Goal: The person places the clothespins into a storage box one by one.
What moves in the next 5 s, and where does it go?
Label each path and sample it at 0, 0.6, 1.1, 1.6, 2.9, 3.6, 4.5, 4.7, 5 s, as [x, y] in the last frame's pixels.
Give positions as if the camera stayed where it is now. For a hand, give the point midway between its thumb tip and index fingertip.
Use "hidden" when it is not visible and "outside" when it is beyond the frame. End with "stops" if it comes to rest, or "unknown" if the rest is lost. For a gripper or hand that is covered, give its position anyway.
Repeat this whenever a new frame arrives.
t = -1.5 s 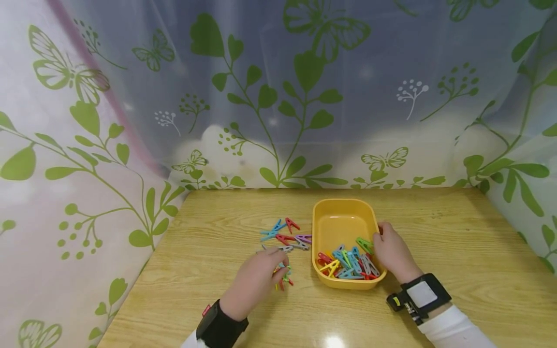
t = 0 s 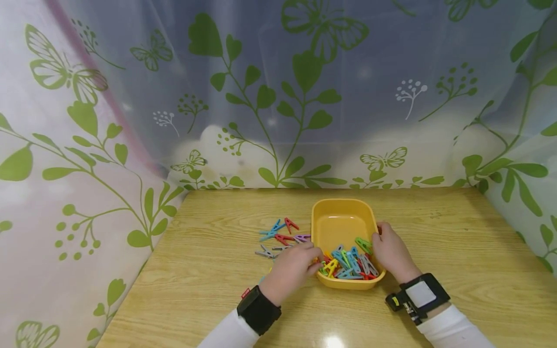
blue clothespin: hidden hidden hidden [259, 287] [260, 286] [268, 261] [318, 254] [325, 255] [331, 258]
left hand: [321, 260] [321, 260] [312, 255] [273, 257] [255, 285] [264, 263] [310, 254] [314, 254] [319, 256]

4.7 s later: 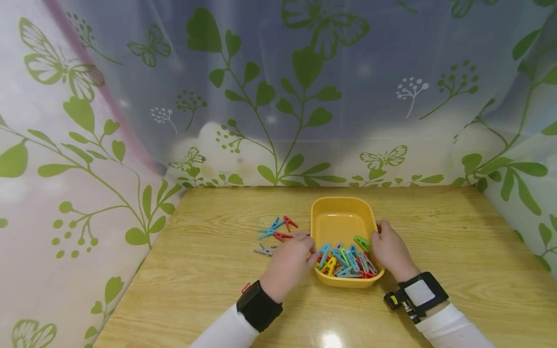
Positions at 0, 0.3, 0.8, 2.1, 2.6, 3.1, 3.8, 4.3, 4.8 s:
blue clothespin: [324, 253] [330, 256] [331, 258] [335, 255] stops
yellow clothespin: [270, 275] [270, 275] [270, 275] [270, 275] [270, 275] [270, 275] [269, 276] [271, 254] [308, 248]
left hand: [313, 253] [318, 254] [320, 256] [279, 252] [266, 270] [265, 279] [261, 277] [265, 257] [299, 249]

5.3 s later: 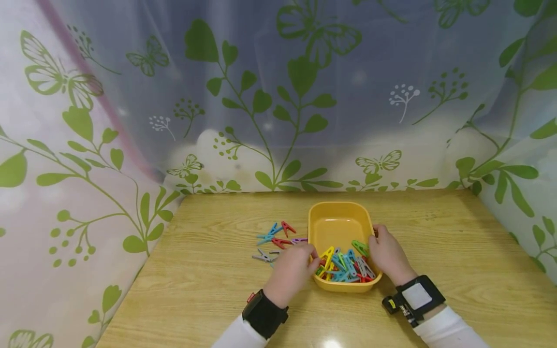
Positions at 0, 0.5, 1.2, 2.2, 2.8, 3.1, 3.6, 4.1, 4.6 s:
red clothespin: [280, 283] [280, 283] [280, 283] [280, 283] [283, 285] [286, 277] [303, 251] [322, 261] [328, 269]
left hand: [316, 257] [318, 259] [297, 244] [289, 277] [286, 282] [288, 271] [303, 244] [321, 252] [326, 259]

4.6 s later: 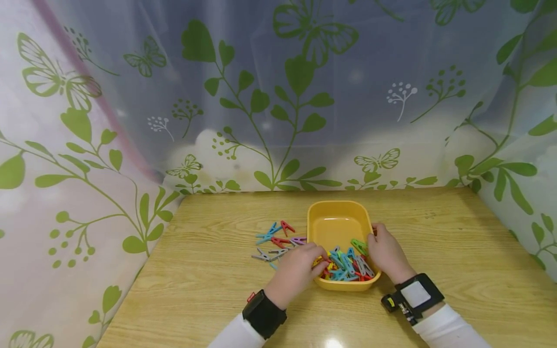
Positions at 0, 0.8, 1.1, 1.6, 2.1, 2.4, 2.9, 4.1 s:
blue clothespin: [280, 270] [280, 270] [280, 270] [280, 270] [280, 270] [279, 269] [279, 265] [321, 252]
left hand: [325, 258] [321, 256] [301, 242] [279, 250] [278, 262] [276, 264] [273, 264] [311, 253]

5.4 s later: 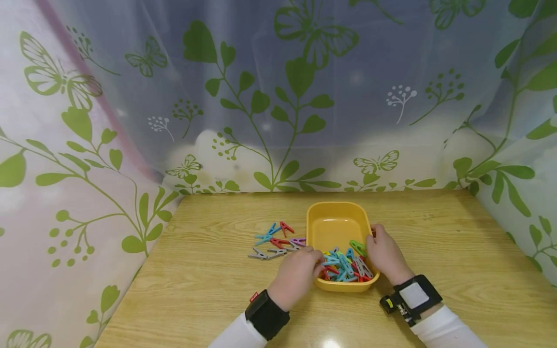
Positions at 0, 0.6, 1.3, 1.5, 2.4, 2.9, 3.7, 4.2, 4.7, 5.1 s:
gray clothespin: [259, 255] [259, 255] [259, 255] [261, 255] [255, 250] [268, 235] [324, 256] [330, 263] stops
left hand: [321, 261] [306, 246] [257, 247] [255, 250] [249, 250] [263, 238] [312, 256] [319, 259] [322, 261] [317, 256]

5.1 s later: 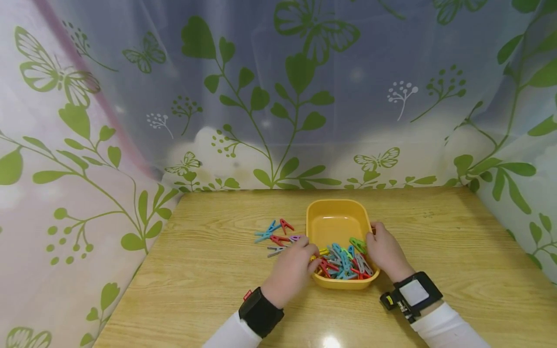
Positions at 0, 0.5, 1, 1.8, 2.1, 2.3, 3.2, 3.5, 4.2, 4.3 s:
gray clothespin: [275, 251] [275, 251] [275, 251] [277, 252] [276, 252] [275, 247] [317, 238] [320, 243] stops
left hand: [317, 254] [285, 235] [271, 242] [268, 247] [267, 246] [265, 240] [303, 235] [308, 238] [311, 243] [311, 242]

